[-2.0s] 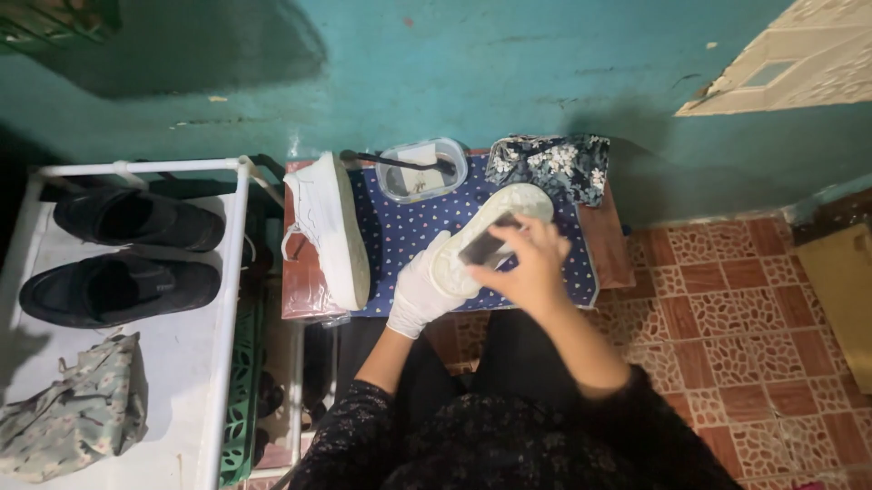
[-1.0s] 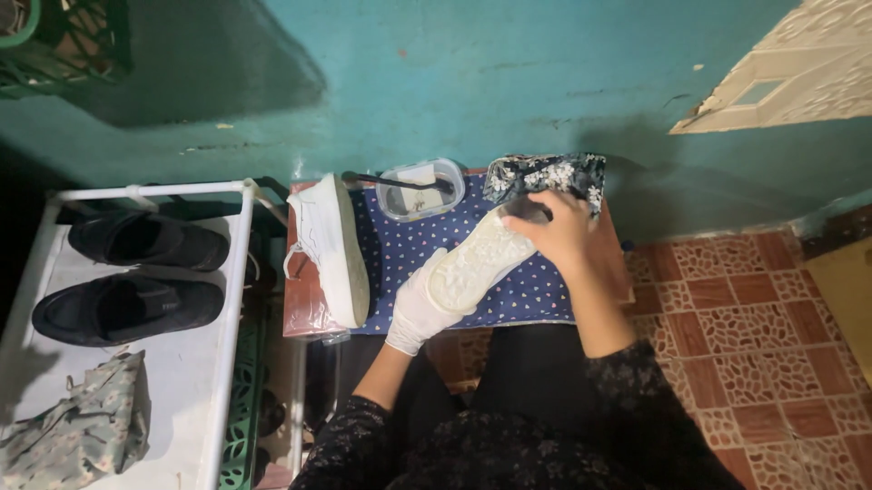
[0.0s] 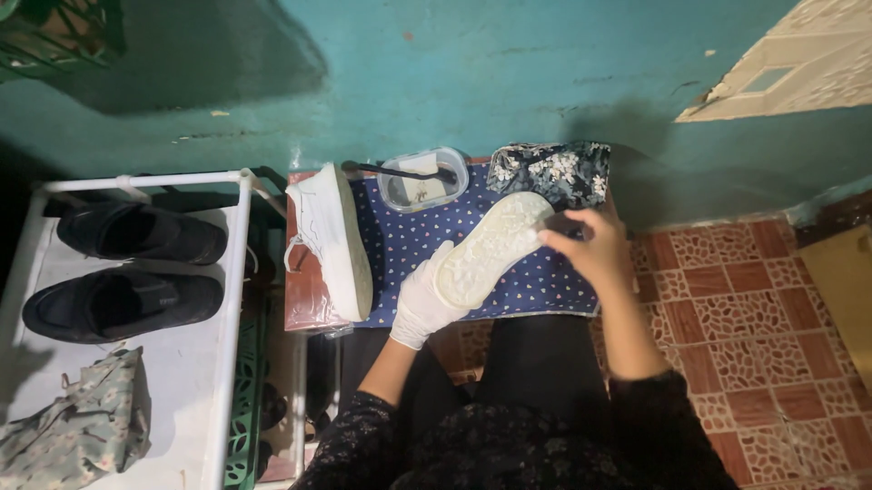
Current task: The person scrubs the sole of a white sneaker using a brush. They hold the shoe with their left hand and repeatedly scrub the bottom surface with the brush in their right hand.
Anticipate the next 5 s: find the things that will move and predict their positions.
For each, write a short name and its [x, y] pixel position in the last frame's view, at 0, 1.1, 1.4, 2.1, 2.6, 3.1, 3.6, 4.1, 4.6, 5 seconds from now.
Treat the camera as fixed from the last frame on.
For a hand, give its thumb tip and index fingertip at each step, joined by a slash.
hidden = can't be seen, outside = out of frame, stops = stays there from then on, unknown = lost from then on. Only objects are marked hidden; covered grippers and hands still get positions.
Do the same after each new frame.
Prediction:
dark scrubbing brush: [565, 227] [543, 240] [528, 247] [533, 244] [536, 245] [549, 234] [529, 249] [555, 227] [561, 226] [528, 249]
right hand: [539, 247]/[566, 218] [522, 254]/[551, 230] [511, 263]/[537, 235] [508, 262]/[534, 234] [516, 263]/[545, 236] [521, 256]/[549, 231] [512, 265]/[540, 240] [526, 240]/[554, 218] [531, 250]/[580, 213] [510, 277]/[536, 239]

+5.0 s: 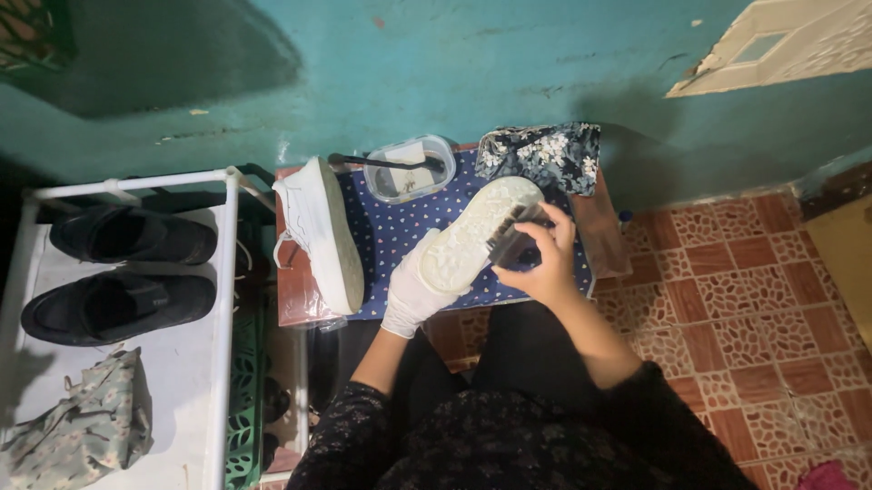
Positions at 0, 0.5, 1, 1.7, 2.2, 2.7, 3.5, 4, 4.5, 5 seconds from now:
dark scrubbing brush: [515, 235] [524, 227] [521, 234] [522, 230] [500, 245] [511, 254] [524, 233] [520, 233] [520, 235] [527, 224]
right hand: [499, 265]/[522, 225] [506, 261]/[525, 212] [504, 258]/[522, 217] [507, 265]/[526, 209] [494, 272]/[512, 215] [497, 283]/[513, 232] [501, 259]/[530, 209] [505, 262]/[528, 209] [504, 264]/[529, 211] [509, 259]/[533, 203]

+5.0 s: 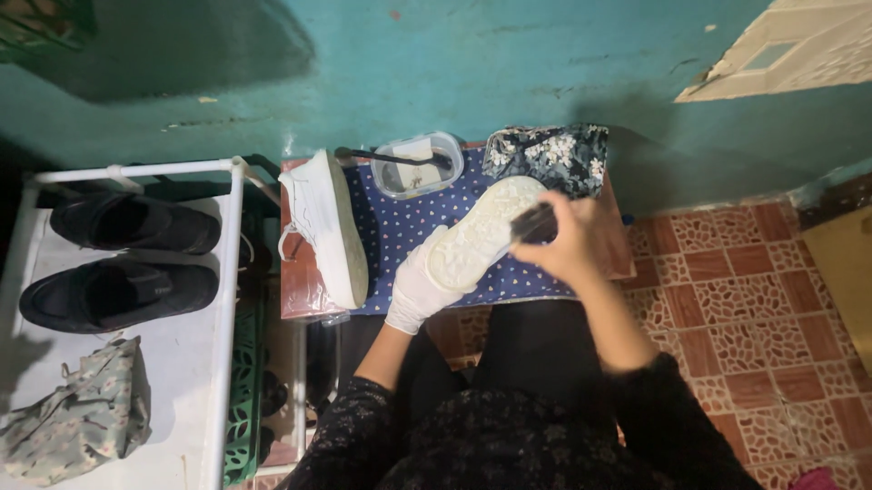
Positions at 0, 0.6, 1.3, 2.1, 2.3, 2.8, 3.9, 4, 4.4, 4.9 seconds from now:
dark scrubbing brush: [534, 223] [530, 224] [535, 220] [539, 211] [526, 219] [511, 226] [522, 218] [538, 204] [527, 213] [513, 226]
right hand: [515, 258]/[541, 202] [512, 254]/[537, 202] [515, 250]/[545, 194] [517, 237]/[546, 186] [508, 239]/[533, 188] [494, 240]/[526, 188] [500, 243]/[526, 192] [510, 234]/[540, 185] [506, 237]/[533, 189] [496, 244]/[521, 198]

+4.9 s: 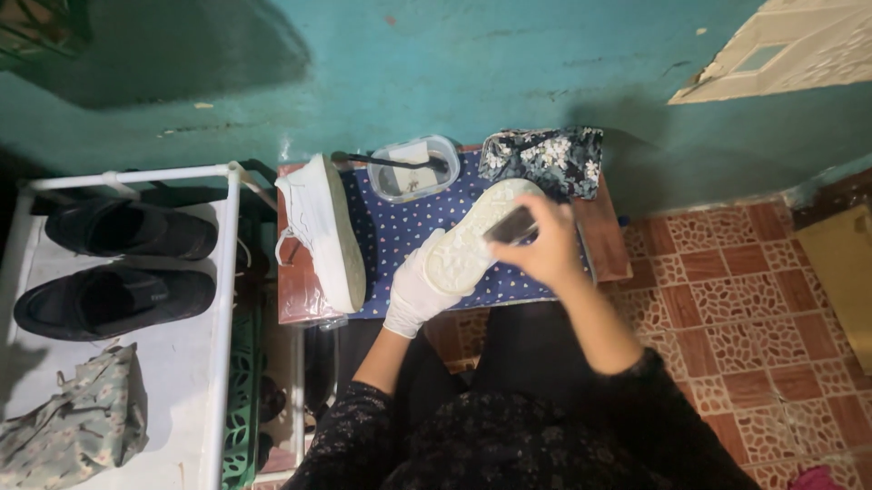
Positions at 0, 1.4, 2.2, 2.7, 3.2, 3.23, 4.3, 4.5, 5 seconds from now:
dark scrubbing brush: [511, 227] [531, 206] [518, 217] [518, 211] [500, 229] [497, 231] [520, 203] [503, 214] [552, 202]
right hand: [493, 246]/[518, 200] [509, 236]/[537, 185] [499, 241]/[526, 192] [498, 232]/[524, 190] [485, 242]/[514, 196] [487, 241]/[516, 196] [497, 224]/[526, 179] [489, 229]/[518, 181] [520, 229]/[554, 189]

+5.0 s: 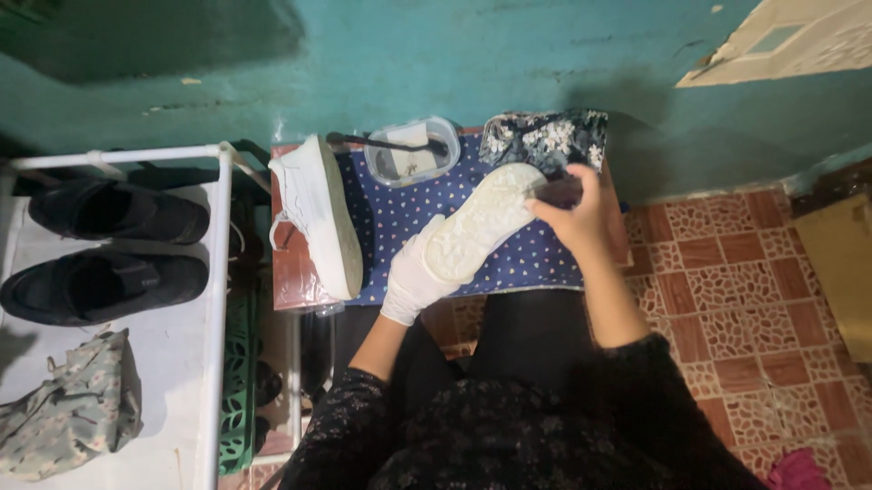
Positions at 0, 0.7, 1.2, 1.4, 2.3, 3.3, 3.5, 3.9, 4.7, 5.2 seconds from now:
dark scrubbing brush: [556, 192] [558, 198] [544, 173] [513, 191] [516, 204] [498, 207] [513, 201] [501, 216] [522, 189] [510, 199]
right hand: [523, 220]/[558, 178] [527, 222]/[564, 181] [513, 197]/[550, 155] [500, 204]/[531, 158] [498, 218]/[527, 177] [484, 222]/[504, 189] [487, 221]/[510, 190] [485, 229]/[507, 196] [495, 213]/[521, 181] [486, 218]/[516, 171]

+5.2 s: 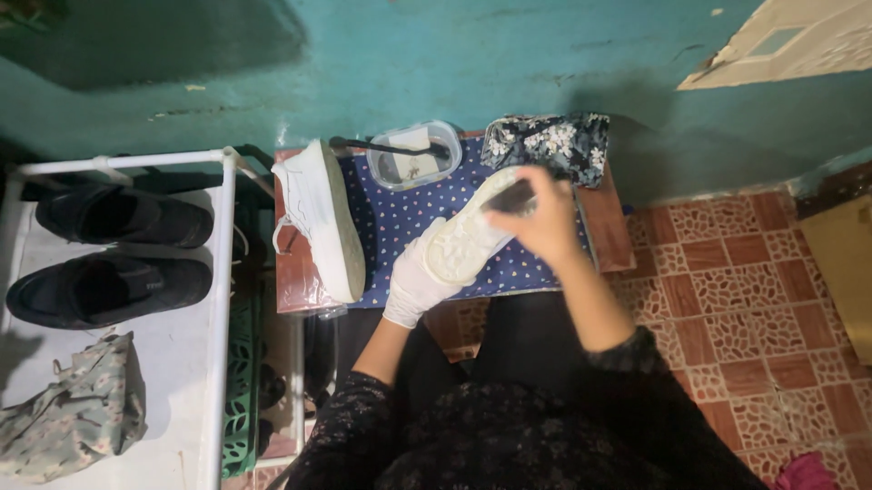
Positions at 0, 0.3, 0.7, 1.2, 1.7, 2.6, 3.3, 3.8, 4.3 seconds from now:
dark scrubbing brush: [510, 199] [507, 203] [526, 184] [545, 195] [548, 209] [532, 222] [515, 229] [523, 231] [555, 216]
right hand: [486, 218]/[515, 171] [483, 229]/[511, 178] [500, 207]/[533, 164] [529, 217]/[563, 177] [523, 233]/[556, 204] [510, 244]/[542, 202] [498, 251]/[533, 215] [503, 262]/[544, 210] [529, 242]/[578, 195]

